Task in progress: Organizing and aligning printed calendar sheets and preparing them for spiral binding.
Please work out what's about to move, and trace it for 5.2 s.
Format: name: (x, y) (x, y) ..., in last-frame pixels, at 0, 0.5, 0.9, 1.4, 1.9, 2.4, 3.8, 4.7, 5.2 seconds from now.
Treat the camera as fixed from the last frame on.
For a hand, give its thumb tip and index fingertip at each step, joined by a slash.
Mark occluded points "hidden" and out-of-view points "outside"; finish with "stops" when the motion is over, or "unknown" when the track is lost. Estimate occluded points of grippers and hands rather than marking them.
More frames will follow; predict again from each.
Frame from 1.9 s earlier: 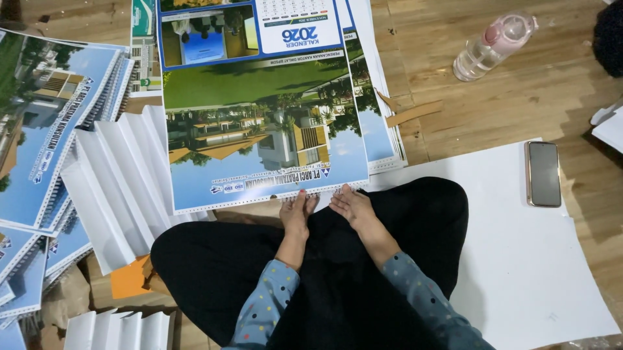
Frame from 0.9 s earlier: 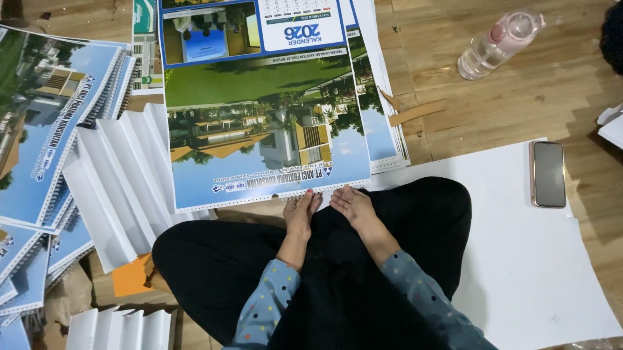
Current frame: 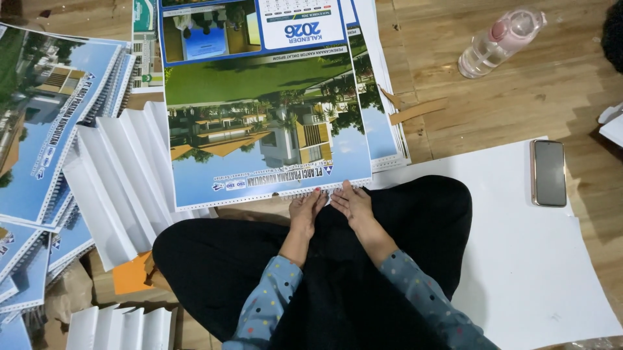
2026 wall calendar: (265, 90) (263, 90) (265, 90) (262, 90) (265, 87) (266, 86) (265, 91) (280, 80) (304, 72)
left hand: (319, 187)/(311, 196) (312, 189)/(308, 196) (325, 188)/(313, 198) (326, 186)/(315, 196) (329, 188)/(321, 195) (323, 185)/(316, 197) (289, 189)/(285, 195) (311, 169)/(313, 174) (289, 188)/(291, 194)
right hand: (345, 180)/(345, 188) (348, 184)/(349, 185) (348, 185)/(351, 185) (343, 182)/(350, 183) (337, 189)/(344, 189) (343, 182)/(345, 186) (360, 177)/(357, 182) (386, 135)/(400, 133) (427, 119)/(431, 120)

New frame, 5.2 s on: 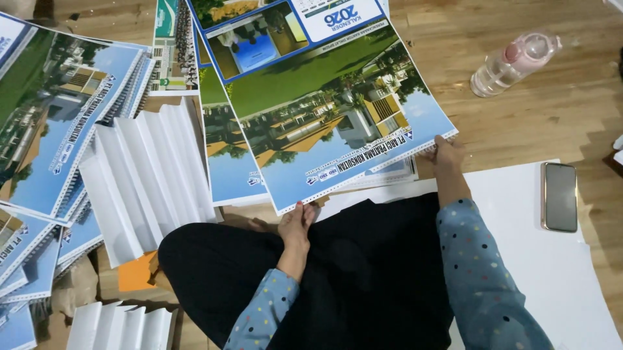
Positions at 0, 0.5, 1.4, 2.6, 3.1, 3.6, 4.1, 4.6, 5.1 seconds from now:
2026 wall calendar: (316, 87) (313, 82) (308, 69) (214, 112) stops
white accordion-folded paper: (148, 180) (148, 180) (127, 220) outside stops
white accordion-folded paper holding coils: (121, 328) (121, 328) (121, 328) outside outside outside (97, 342) (108, 170) (119, 166)
left hand: (300, 201)/(302, 207) (261, 190)/(267, 187) (67, 282)/(79, 263) outside outside outside outside (43, 200)/(29, 195) (69, 303)/(68, 300)
right hand: (436, 132)/(440, 133) (447, 145)/(466, 139) (398, 169)/(395, 163) (268, 227)/(258, 224) (184, 317)/(190, 318) (183, 311)/(186, 315) (183, 251)/(178, 260) (196, 119)/(198, 122) (206, 161)/(202, 156)

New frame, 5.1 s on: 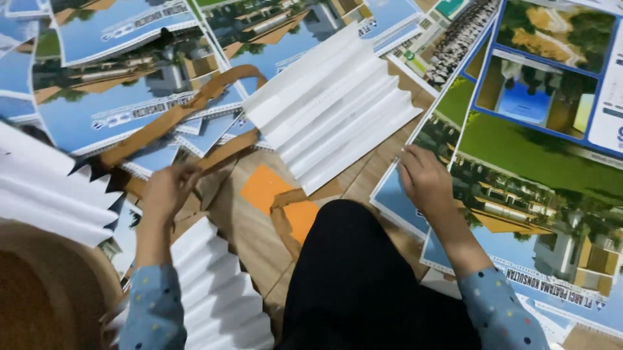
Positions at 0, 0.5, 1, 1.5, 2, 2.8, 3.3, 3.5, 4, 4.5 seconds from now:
white accordion-folded paper holding coils: (331, 107) (331, 107) (331, 107) (331, 107) (331, 107) (322, 100) (357, 125) stops
white accordion-folded paper: (209, 292) (206, 289) (196, 240) (16, 153) (33, 171) (114, 174) hidden hidden hidden hidden
white spiral binding wire: hidden hidden hidden hidden hidden hidden (440, 261) (464, 328) (456, 302) (443, 297)
left hand: (200, 175)/(198, 170) (193, 276)/(183, 258) (156, 238)/(146, 228) outside (70, 95)/(54, 83) (316, 159)/(306, 151) (417, 254)/(420, 248) (426, 281)/(435, 279) (412, 270)/(417, 268) (438, 297)/(445, 299)
right hand: (400, 163)/(400, 156) (378, 223)/(372, 215) (402, 241)/(398, 236) (413, 263)/(409, 249) (423, 280)/(418, 267) (463, 311)/(457, 302) (456, 306)/(437, 279) (492, 308)/(477, 281) (504, 321)/(490, 299) (435, 299)/(442, 284)

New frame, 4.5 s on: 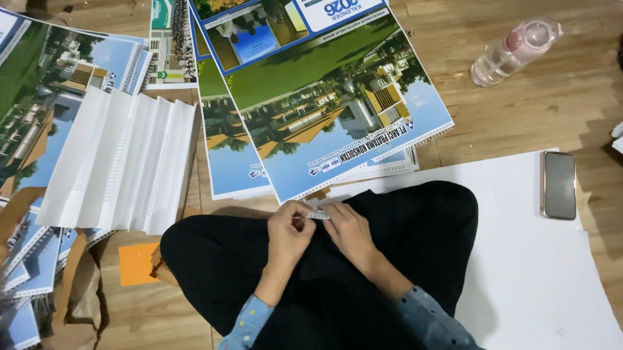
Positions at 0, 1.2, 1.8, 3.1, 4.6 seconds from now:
white spiral binding wire: (318, 214) (326, 200) (325, 196) (318, 197) (311, 198)
left hand: (307, 219)/(310, 216) (307, 216)/(312, 209) (307, 197)/(308, 202) (300, 197)/(300, 207) (302, 196)/(296, 209)
right hand: (322, 219)/(319, 205) (342, 183)/(342, 186) (341, 183)/(339, 188) (341, 183)/(337, 190) (334, 183)/(333, 193)

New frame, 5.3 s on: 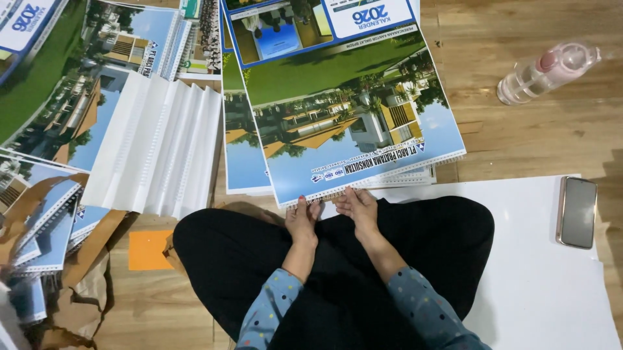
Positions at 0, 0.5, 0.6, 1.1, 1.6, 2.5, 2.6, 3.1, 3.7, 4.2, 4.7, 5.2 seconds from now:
left hand: (302, 193)/(301, 203) (304, 194)/(305, 202) (307, 196)/(306, 203) (309, 196)/(311, 202) (307, 194)/(302, 201) (312, 196)/(308, 203) (311, 199)/(306, 206) (311, 201)/(304, 208) (299, 195)/(300, 206) (292, 198)/(293, 206) (285, 200)/(289, 202) (308, 204)/(313, 206)

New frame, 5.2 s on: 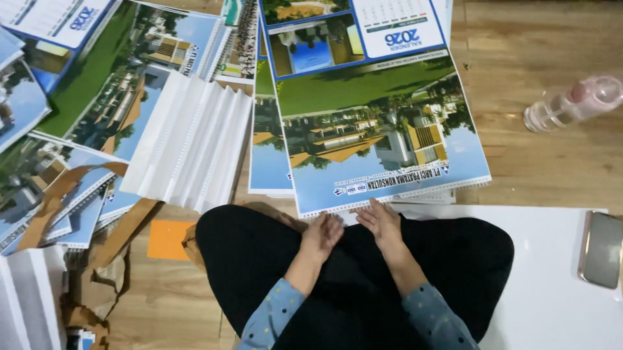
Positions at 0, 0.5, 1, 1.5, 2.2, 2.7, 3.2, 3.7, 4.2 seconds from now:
2026 wall calendar: (375, 95) (371, 86) (374, 84) (368, 91) (409, 120) (306, 73) (41, 60) (104, 96) (127, 80)
white accordion-folded paper holding coils: (190, 141) (198, 143) (182, 183) (153, 238) stops
white spiral binding wire: (341, 209) (349, 210) (348, 209) (341, 207) (406, 247) (356, 248) (212, 151) (226, 161) (208, 153)
left hand: (325, 212)/(329, 215) (177, 185)/(170, 198) (145, 238)/(142, 233) (170, 229)/(163, 220) (328, 151)/(319, 143) (232, 159)/(225, 150) (63, 147)/(52, 154) (98, 154)/(66, 169) (242, 132)/(234, 118)
right hand: (370, 198)/(373, 204) (376, 198)/(376, 201) (376, 198)/(376, 202) (388, 183)/(393, 187) (434, 217)/(443, 205) (389, 189)/(390, 187) (206, 80)/(224, 64) (315, 166)/(311, 160) (386, 210)/(380, 209)

